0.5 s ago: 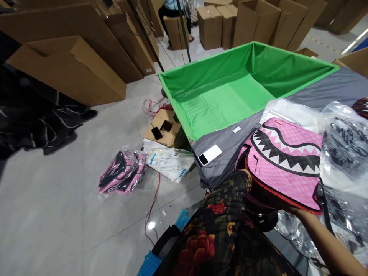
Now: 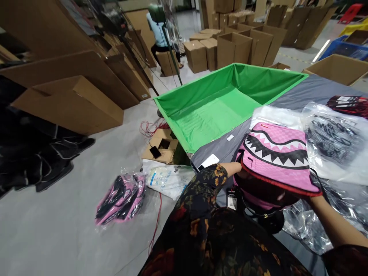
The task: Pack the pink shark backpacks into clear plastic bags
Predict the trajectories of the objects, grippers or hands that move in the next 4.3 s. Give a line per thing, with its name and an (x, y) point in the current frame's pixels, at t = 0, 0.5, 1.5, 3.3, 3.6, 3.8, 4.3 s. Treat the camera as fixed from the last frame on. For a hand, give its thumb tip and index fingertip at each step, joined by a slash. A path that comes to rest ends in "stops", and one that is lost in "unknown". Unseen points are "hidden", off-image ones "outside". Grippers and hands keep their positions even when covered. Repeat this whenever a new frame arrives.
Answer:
pink shark backpack: hidden (274, 169) hidden hidden hidden (265, 187) (272, 186)

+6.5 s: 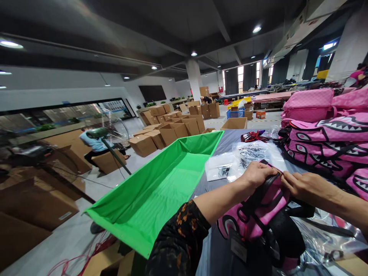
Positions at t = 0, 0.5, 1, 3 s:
pink shark backpack: (259, 215) (254, 208) (260, 207) hidden
left hand: (278, 173)/(275, 177) (265, 163)/(260, 170) (275, 175)/(267, 182) unknown
right hand: (288, 178)/(281, 183) (286, 191)/(294, 200) (262, 199)/(272, 208) outside

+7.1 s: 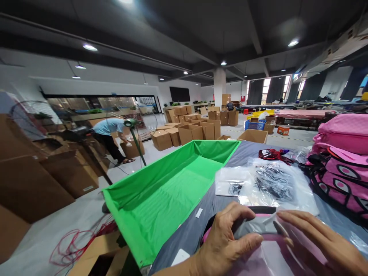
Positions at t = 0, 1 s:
left hand: (264, 240)/(257, 221) (263, 237)/(261, 209)
right hand: (292, 240)/(279, 219) (270, 234)/(265, 225)

